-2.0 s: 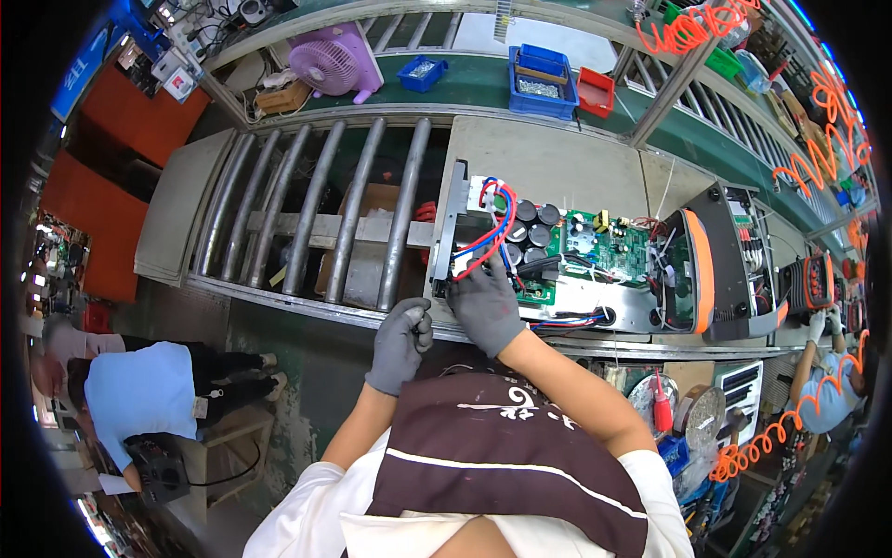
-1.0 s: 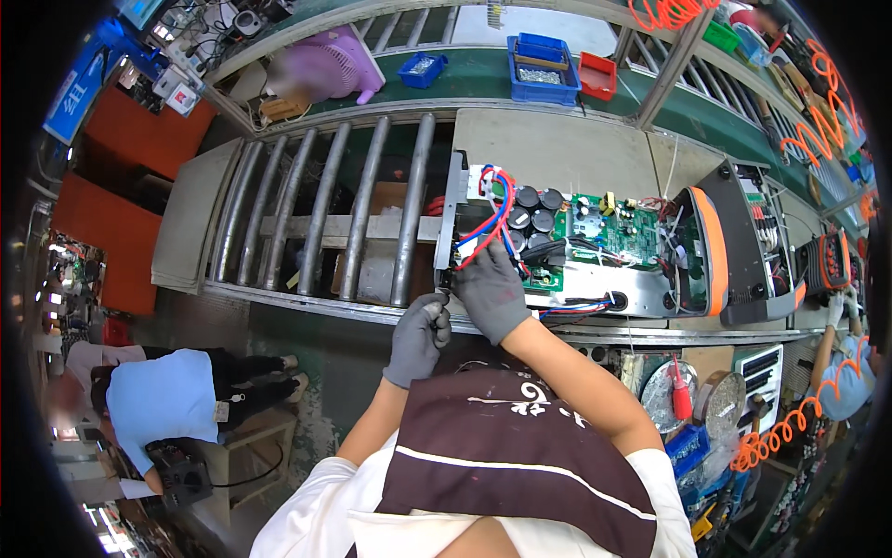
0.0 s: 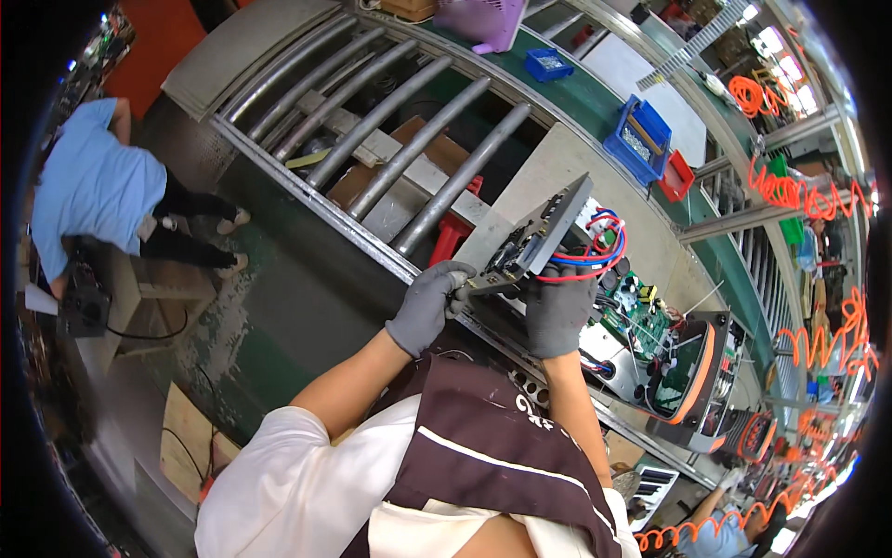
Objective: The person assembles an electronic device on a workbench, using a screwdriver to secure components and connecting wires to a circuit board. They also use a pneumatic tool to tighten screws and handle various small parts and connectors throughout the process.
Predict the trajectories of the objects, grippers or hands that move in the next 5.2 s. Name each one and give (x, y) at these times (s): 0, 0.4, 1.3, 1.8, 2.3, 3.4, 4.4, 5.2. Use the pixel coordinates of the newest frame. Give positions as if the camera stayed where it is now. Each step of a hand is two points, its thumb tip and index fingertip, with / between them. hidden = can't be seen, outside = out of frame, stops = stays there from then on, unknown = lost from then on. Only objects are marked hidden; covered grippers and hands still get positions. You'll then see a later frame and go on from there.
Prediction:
right hand: (535, 284)/(542, 267) (525, 280)/(532, 254) (516, 272)/(526, 241) (537, 334)/(537, 317) (512, 332)/(523, 302) (528, 314)/(530, 313) (518, 324)/(526, 302) (506, 303)/(515, 301)

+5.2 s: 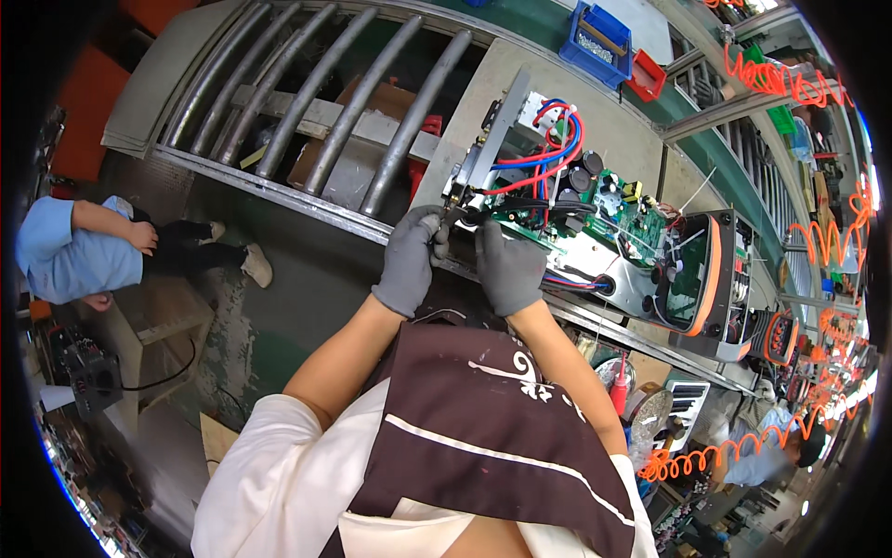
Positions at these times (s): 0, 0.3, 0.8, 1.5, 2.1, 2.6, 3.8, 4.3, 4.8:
left hand: (433, 219)/(443, 214) (425, 218)/(437, 216) (410, 247)/(417, 244) (506, 257)/(500, 268) (528, 278)/(515, 289) (465, 276)/(459, 292) (426, 186)/(437, 203) (446, 220)/(453, 244) (433, 225)/(449, 238)
right hand: (479, 235)/(488, 230) (478, 249)/(486, 225) (597, 355)/(607, 349) (577, 459)/(574, 462) (576, 480)/(575, 480) (585, 313)/(601, 305) (489, 184)/(497, 174) (474, 256)/(484, 245) (503, 202)/(514, 196)

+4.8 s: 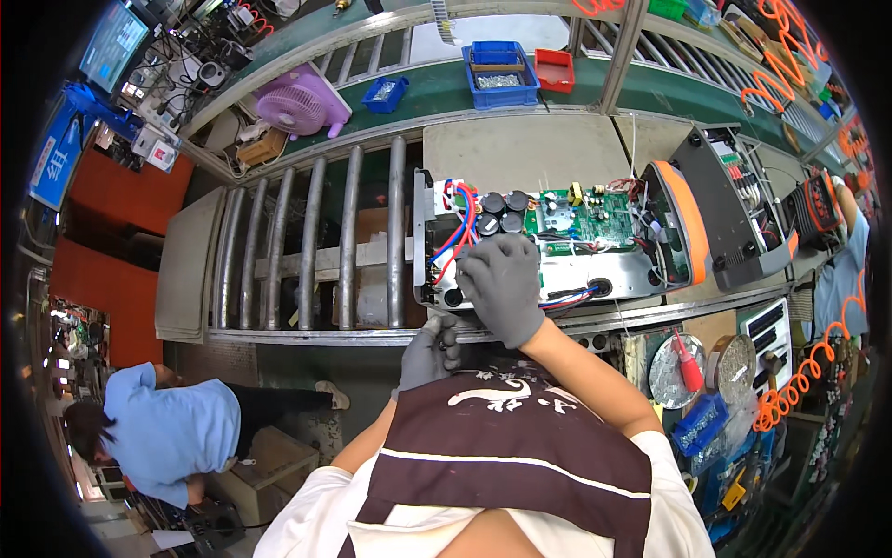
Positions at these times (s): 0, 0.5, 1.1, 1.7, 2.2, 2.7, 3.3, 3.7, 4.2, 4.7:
left hand: (433, 317)/(452, 321) (432, 287)/(444, 293) (420, 278)/(428, 284) (444, 290)/(457, 287) (452, 267)/(463, 267) (453, 267)/(462, 265) (455, 268)/(464, 266) (452, 271)/(461, 269) (434, 290)/(448, 292) (424, 299)/(439, 296)
right hand: (461, 278)/(466, 269) (445, 256)/(449, 249) (441, 259)/(449, 252) (473, 267)/(466, 250) (469, 245)/(473, 223) (471, 246)/(473, 220) (473, 244)/(476, 222) (472, 251)/(475, 230) (464, 259)/(459, 244) (461, 264)/(452, 249)

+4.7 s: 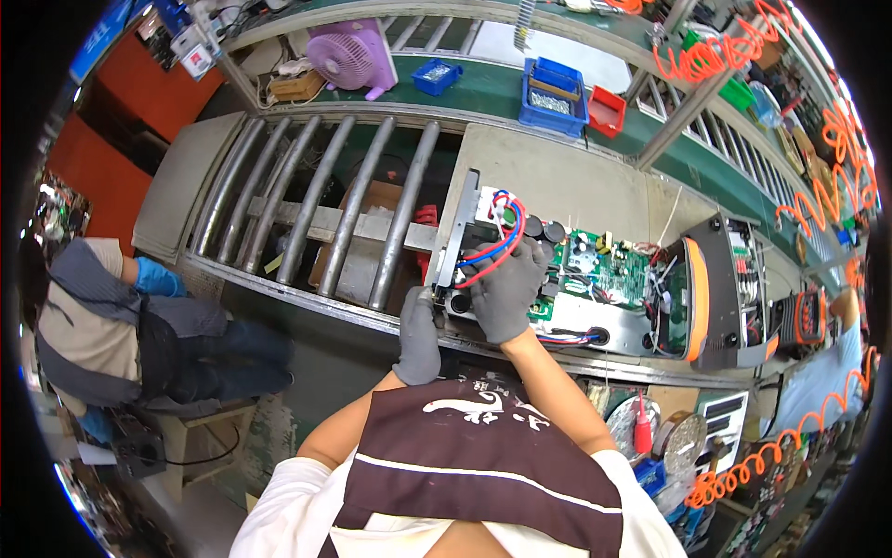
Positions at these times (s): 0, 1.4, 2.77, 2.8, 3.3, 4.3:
left hand: (424, 296)/(439, 296) (420, 286)/(430, 289) (426, 312)/(459, 313) (425, 315)/(454, 314) (419, 295)/(432, 297) (424, 296)/(435, 298)
right hand: (475, 273)/(472, 257) (468, 265)/(467, 253) (467, 314)/(473, 307) (467, 306)/(474, 296) (463, 282)/(468, 264) (466, 286)/(466, 270)

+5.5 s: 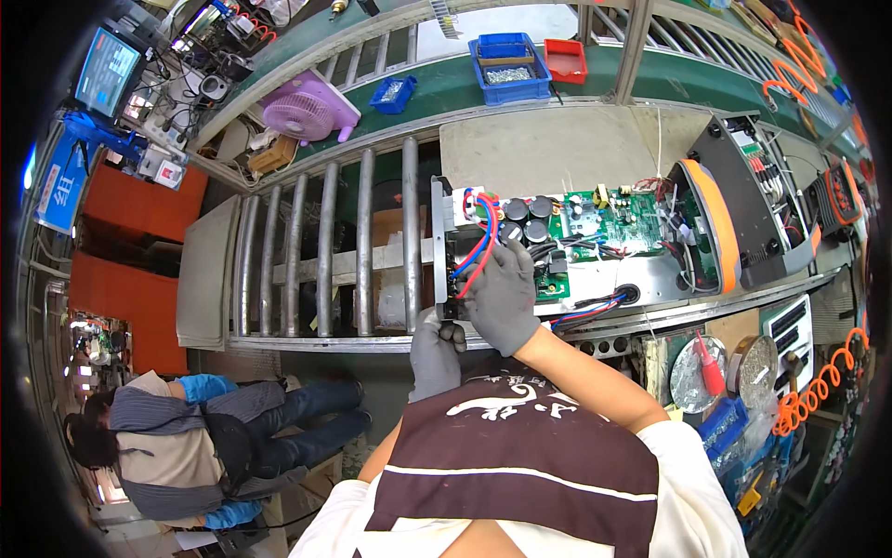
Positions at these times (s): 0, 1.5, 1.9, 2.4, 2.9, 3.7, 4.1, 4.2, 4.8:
left hand: (433, 309)/(448, 310) (446, 318)/(458, 325) (447, 321)/(495, 314) (453, 330)/(493, 308) (467, 318)/(437, 294) (474, 313)/(437, 288) (478, 312)/(436, 287) (477, 311)/(435, 287) (485, 314)/(442, 289)
right hand: (467, 290)/(468, 279) (490, 253)/(496, 230) (496, 352)/(497, 347) (481, 339)/(479, 332) (474, 298)/(467, 273) (477, 297)/(475, 279) (477, 294)/(479, 283) (474, 291)/(476, 280) (482, 293)/(482, 279)

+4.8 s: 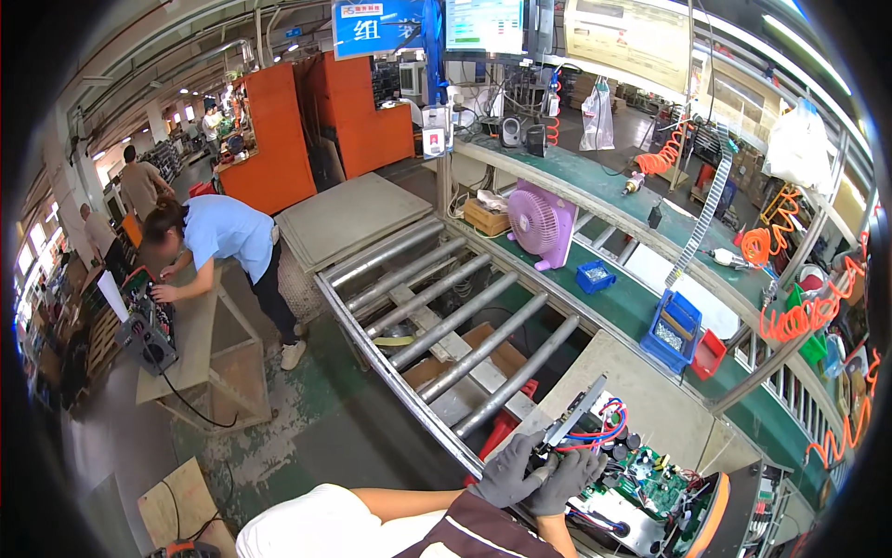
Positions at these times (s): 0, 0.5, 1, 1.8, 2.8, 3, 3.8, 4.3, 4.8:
silver pneumatic screwdriver: (768, 292) (768, 292) (768, 292) (768, 292) (765, 384) (710, 459) (655, 460) (636, 438) (634, 442)
left hand: (545, 469)/(538, 432) (543, 466)/(538, 432) (530, 453)/(533, 425) (523, 455)/(519, 430) (599, 443)/(589, 401) (669, 460)/(665, 444) (572, 423)/(559, 393) (561, 417)/(547, 403) (557, 418)/(545, 405)
right hand: (553, 456)/(563, 449) (548, 458)/(559, 452) (566, 441)/(575, 435) (734, 347)/(742, 336) (761, 442)/(753, 425) (713, 517)/(715, 475) (665, 488)/(650, 439) (643, 466)/(620, 421) (631, 466)/(610, 427)

